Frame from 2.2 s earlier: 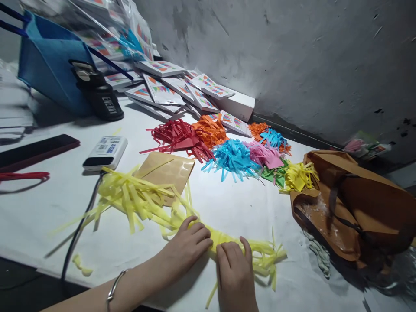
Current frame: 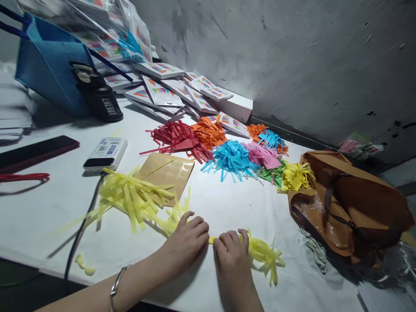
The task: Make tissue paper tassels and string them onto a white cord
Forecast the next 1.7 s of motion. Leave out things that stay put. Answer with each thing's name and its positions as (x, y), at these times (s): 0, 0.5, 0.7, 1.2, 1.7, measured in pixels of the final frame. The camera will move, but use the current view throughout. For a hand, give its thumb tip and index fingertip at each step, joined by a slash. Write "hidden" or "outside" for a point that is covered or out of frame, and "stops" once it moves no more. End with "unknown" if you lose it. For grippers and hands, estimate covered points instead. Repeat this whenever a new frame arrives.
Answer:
yellow tissue paper tassel: (212, 240) (211, 244) (214, 245) (216, 244) (218, 254)
left hand: (204, 238)/(203, 246) (204, 238)/(203, 247) (204, 239)/(203, 247) (207, 242)/(205, 249) (219, 254)/(219, 257)
right hand: (220, 245)/(214, 250) (221, 247)/(214, 252) (229, 247)/(222, 250) (227, 242)/(221, 246) (230, 258)/(221, 256)

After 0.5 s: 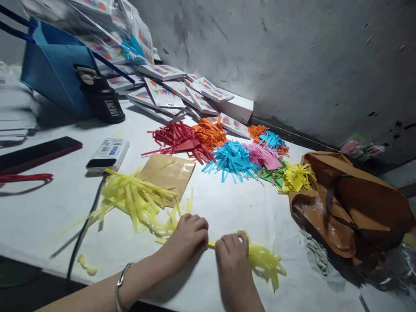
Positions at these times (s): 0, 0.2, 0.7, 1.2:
yellow tissue paper tassel: (212, 244) (215, 245) (217, 244) (219, 254)
left hand: (205, 238)/(204, 248) (205, 239)/(204, 248) (208, 243)/(206, 250) (220, 254)/(220, 257)
right hand: (222, 247)/(215, 253) (230, 248)/(223, 251) (228, 243)/(222, 246) (231, 258)/(222, 256)

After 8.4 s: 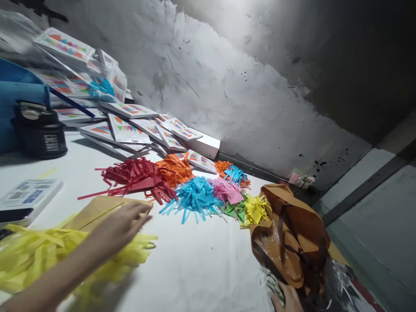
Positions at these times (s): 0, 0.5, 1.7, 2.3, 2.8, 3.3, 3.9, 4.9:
green fringed tissue sheet: hidden hidden hidden hidden hidden (246, 209) (247, 206) (273, 223)
stack of green fringed tissue: (236, 211) (236, 211) (236, 211) (236, 211) (240, 208) (242, 204) (242, 201) (234, 168)
left hand: (151, 213)/(153, 213) (233, 209)/(234, 204) unknown

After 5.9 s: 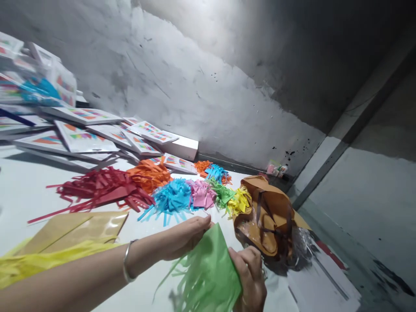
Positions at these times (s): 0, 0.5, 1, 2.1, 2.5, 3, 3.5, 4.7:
green fringed tissue sheet: (211, 269) (219, 294) outside outside outside outside outside outside
left hand: (214, 215)/(214, 245) outside (45, 311)/(54, 286) outside outside outside outside (131, 311)/outside
right hand: (236, 268)/(233, 249) (266, 265)/(252, 252) outside outside/(216, 297) outside outside outside (170, 306)/(168, 306)

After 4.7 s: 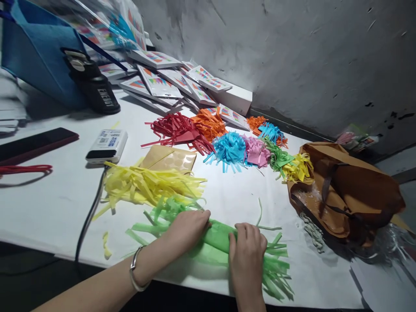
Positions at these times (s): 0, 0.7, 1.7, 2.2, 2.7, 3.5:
green fringed tissue sheet: (218, 238) (212, 246) (209, 244) (215, 243) (210, 244) (216, 242)
left hand: (205, 220)/(204, 225) (202, 237)/(203, 246) (208, 230)/(206, 234) (203, 224)/(200, 229) (202, 227)/(206, 228) (202, 229)/(203, 234)
right hand: (234, 232)/(231, 230) (223, 247)/(213, 243) (216, 238)/(210, 234) (236, 240)/(231, 242) (218, 235)/(212, 242) (231, 237)/(226, 239)

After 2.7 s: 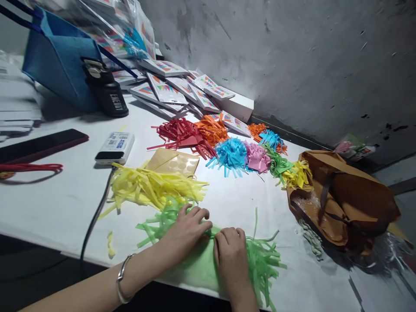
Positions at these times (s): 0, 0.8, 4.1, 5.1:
green fringed tissue sheet: (211, 247) (217, 245) (309, 240) (302, 230)
left hand: (204, 230)/(207, 231) (204, 232)/(204, 237) (322, 210)/(322, 210) unknown
right hand: (219, 239)/(214, 245) (232, 241)/(227, 243) (325, 223)/(310, 223) (322, 223)/(308, 220)

